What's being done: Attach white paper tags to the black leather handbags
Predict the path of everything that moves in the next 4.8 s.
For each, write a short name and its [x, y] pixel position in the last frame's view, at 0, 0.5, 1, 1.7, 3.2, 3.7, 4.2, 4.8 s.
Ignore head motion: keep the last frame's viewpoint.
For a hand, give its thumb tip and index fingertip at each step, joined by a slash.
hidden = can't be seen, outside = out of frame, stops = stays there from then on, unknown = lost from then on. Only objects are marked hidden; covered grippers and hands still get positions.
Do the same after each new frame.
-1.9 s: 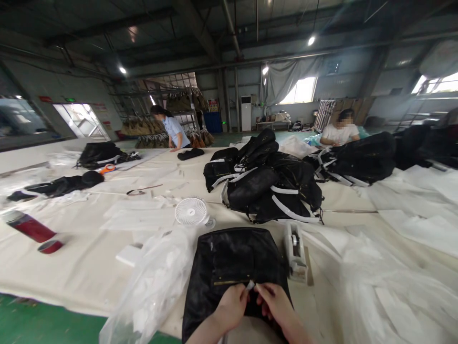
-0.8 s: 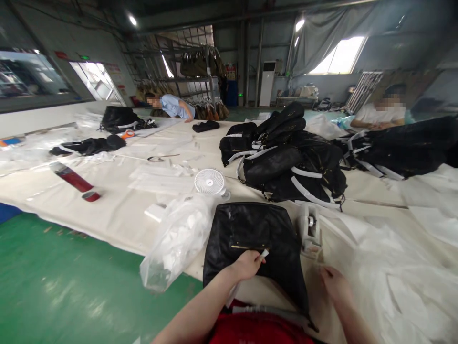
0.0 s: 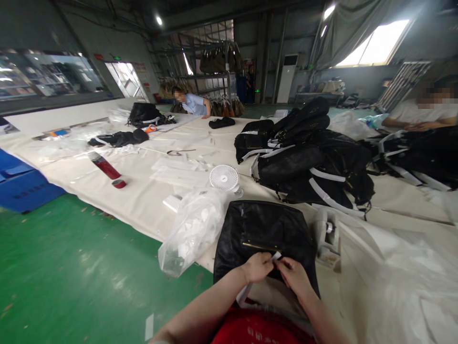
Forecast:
long white paper tag: [276, 256] [280, 267] [282, 270] [280, 267] [272, 268] [271, 271] [270, 273] [268, 270]
left hand: [272, 263]/[271, 270] [278, 267]/[274, 278] [278, 269]/[275, 283] [268, 274]/[271, 273] [270, 276]/[260, 278] unknown
right hand: [274, 259]/[279, 271] [277, 269]/[276, 277] [275, 273]/[278, 281] [281, 260]/[279, 279] [272, 268]/[269, 277] unknown

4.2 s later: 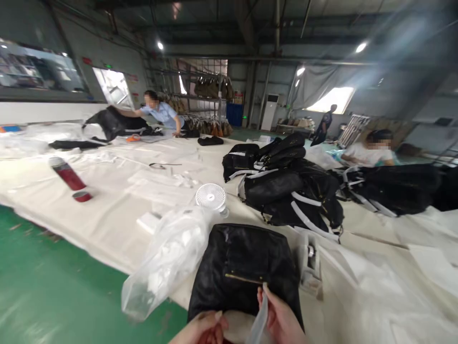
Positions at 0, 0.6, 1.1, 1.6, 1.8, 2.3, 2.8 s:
black leather handbag: [247, 268] [239, 272] [248, 276] [260, 236] [278, 255] [270, 253] [264, 249]
long white paper tag: [263, 306] [259, 302] [273, 299] stops
left hand: [223, 305]/[227, 321] [199, 292]/[195, 286] [223, 273]/[227, 259] [280, 254]/[271, 227] [287, 287]/[290, 273] [258, 276]/[257, 245] [236, 269]/[240, 247]
right hand: [264, 289]/[262, 292] [272, 296]/[269, 300] [283, 298]/[287, 286] unknown

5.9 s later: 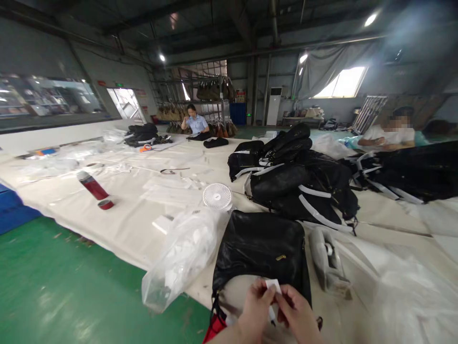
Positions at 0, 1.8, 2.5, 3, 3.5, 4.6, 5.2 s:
small white paper tag: [273, 287] [273, 249] [268, 262] [272, 267] [276, 272] [279, 270] [280, 271]
left hand: [274, 285]/[274, 290] [280, 255]/[274, 258] [271, 260]/[272, 264] unknown
right hand: [276, 291]/[273, 298] [280, 260]/[277, 259] unknown

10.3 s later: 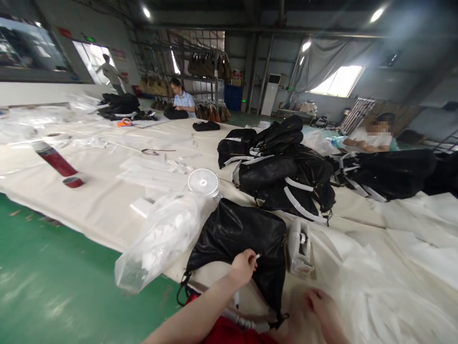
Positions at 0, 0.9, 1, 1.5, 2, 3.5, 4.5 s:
left hand: [254, 258]/[257, 262] [254, 258]/[258, 259] [253, 258]/[258, 260] [251, 259]/[256, 261] [250, 260]/[255, 261] [251, 259]/[255, 264] [236, 270]/[246, 257]
right hand: [304, 283]/[305, 289] [259, 260]/[258, 267] [260, 263]/[257, 266] [255, 261]/[255, 267] [251, 260]/[254, 271] [255, 261]/[253, 266] unknown

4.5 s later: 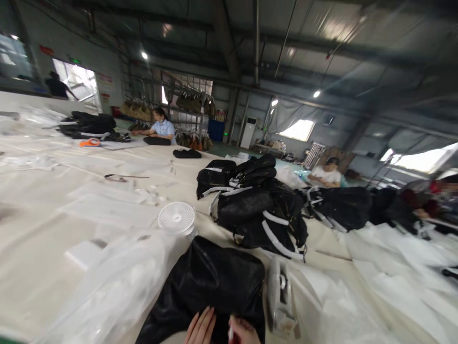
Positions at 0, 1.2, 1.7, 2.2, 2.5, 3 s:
black leather handbag: [211, 289] [211, 289] [216, 295] [221, 298] [230, 300] [226, 298]
left hand: [210, 341]/[223, 317] [205, 341]/[222, 312] [176, 315]/[170, 292] [180, 307]/[168, 300] [184, 323]/[190, 303] [185, 336]/[177, 307]

